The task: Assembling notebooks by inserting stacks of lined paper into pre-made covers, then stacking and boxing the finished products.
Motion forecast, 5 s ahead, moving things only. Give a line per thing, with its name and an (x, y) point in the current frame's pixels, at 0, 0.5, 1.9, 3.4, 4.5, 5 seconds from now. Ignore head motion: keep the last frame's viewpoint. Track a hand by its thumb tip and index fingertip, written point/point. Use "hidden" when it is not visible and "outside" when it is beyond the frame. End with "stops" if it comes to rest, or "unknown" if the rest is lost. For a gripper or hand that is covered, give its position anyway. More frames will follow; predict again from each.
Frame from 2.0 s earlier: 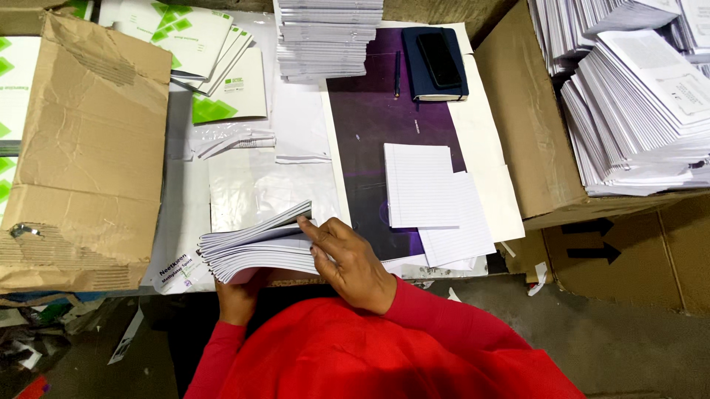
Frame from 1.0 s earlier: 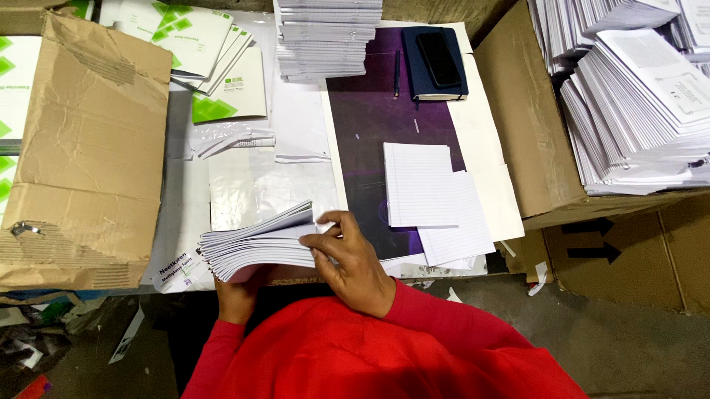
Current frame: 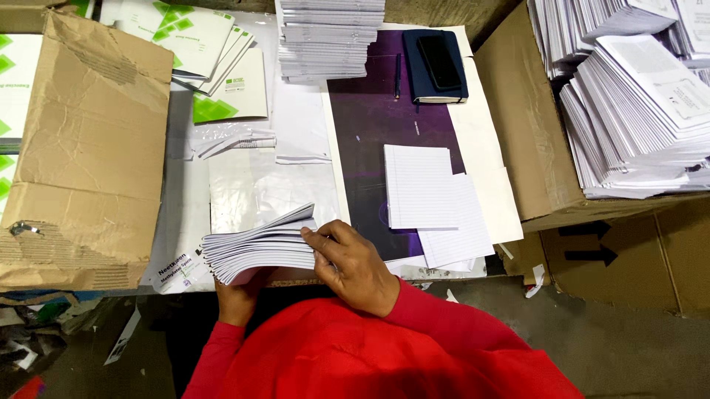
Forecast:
thick stack of green-and-white notebooks: (261, 245) (262, 244) (285, 229) (289, 229) outside (21, 216)
left hand: (270, 259)/(260, 255) (274, 259)/(263, 253) (277, 266)/(224, 236) (253, 277)/(203, 230) outside outside
right hand: (317, 251)/(301, 235) (314, 244)/(300, 212) (285, 250)/(290, 229) (294, 247)/(297, 212) outside (12, 159)/(11, 76)

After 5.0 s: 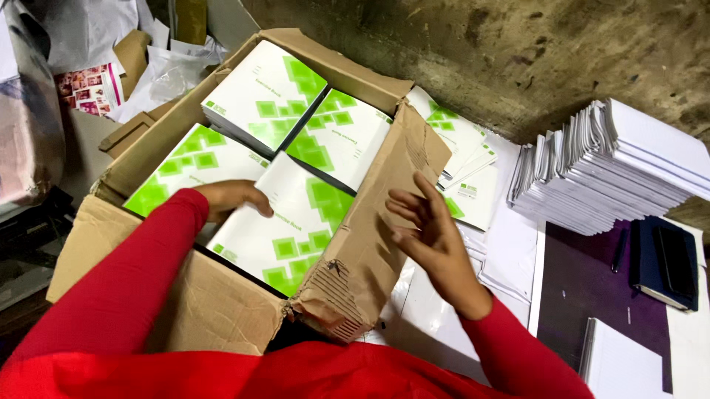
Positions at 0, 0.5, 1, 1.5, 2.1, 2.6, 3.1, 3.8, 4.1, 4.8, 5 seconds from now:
thick stack of green-and-white notebooks: (283, 225) (270, 221) (264, 213) (274, 226) stops
thin stack of green-and-white notebooks: (458, 142) (458, 142) (449, 143) (452, 138) (558, 313) (481, 343) (481, 339) (529, 338) (534, 346) outside (504, 351)
left hand: (268, 207)/(266, 193) (266, 216)/(261, 193) (252, 216)/(239, 189) (255, 217)/(250, 185) (535, 338)/(551, 281) (463, 363)/(447, 328) (482, 373)/(449, 333) (497, 371)/(491, 344) (501, 379)/(490, 342) (496, 381)/(496, 361) (463, 344)/(459, 320)
right hand: (393, 237)/(418, 174) (506, 336)/(502, 290) (472, 162)/(474, 171) (459, 154)/(473, 155) (569, 294)/(564, 277) (528, 386)/(543, 352) (491, 357)/(510, 338) (521, 345)/(532, 330) (525, 349)/(541, 334) (523, 381)/(512, 353) (542, 365)/(549, 336)

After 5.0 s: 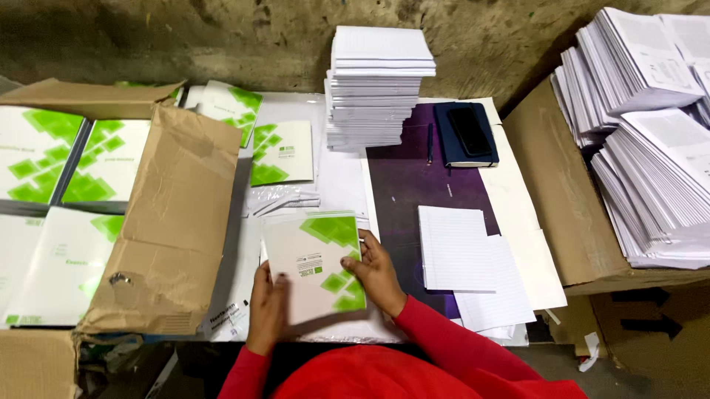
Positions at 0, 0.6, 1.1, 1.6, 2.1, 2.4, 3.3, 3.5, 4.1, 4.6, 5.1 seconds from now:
thin stack of green-and-white notebooks: (314, 266) (325, 277) (323, 280) (314, 324) (305, 291) (302, 292) (285, 296) stops
left hand: (280, 278)/(277, 262) (313, 292)/(292, 284) (315, 294)/(293, 289) (298, 324)/(291, 317) (291, 326)/(284, 303) (265, 336)/(266, 327) (269, 333)/(260, 317) (272, 330)/(258, 315) (272, 331)/(263, 323) (271, 332)/(261, 319) (272, 334)/(265, 323)
right hand: (342, 261)/(345, 236) (337, 287)/(345, 269) (327, 289)/(334, 270) (330, 293)/(318, 288) (331, 290)/(335, 268) (330, 284)/(325, 261) (344, 285)/(315, 281) (342, 291)/(315, 286) (340, 292)/(317, 286) (342, 291)/(318, 285) (343, 293)/(322, 292)

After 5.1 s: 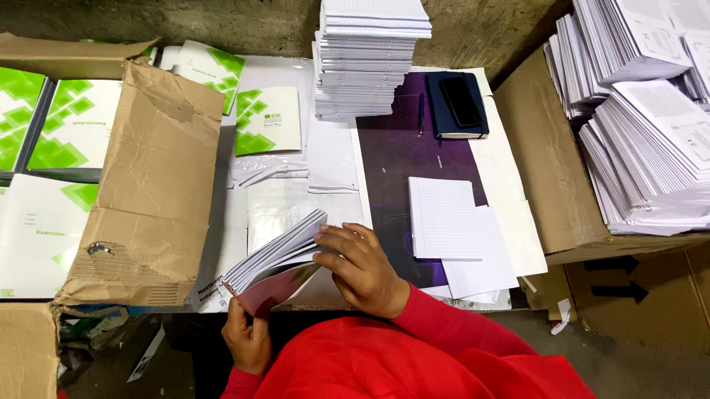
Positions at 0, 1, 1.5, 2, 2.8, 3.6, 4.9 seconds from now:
left hand: (264, 302)/(256, 292) (261, 306)/(258, 301) (262, 308)/(260, 313) (265, 305)/(262, 306) (266, 304)/(263, 304) (270, 301)/(263, 291) (268, 311)/(260, 284)
right hand: (338, 259)/(316, 257) (324, 264)/(313, 234) (328, 257)/(314, 234) (328, 258)/(313, 234) (329, 255)/(315, 234) (327, 262)/(324, 257) (328, 262)/(352, 208)

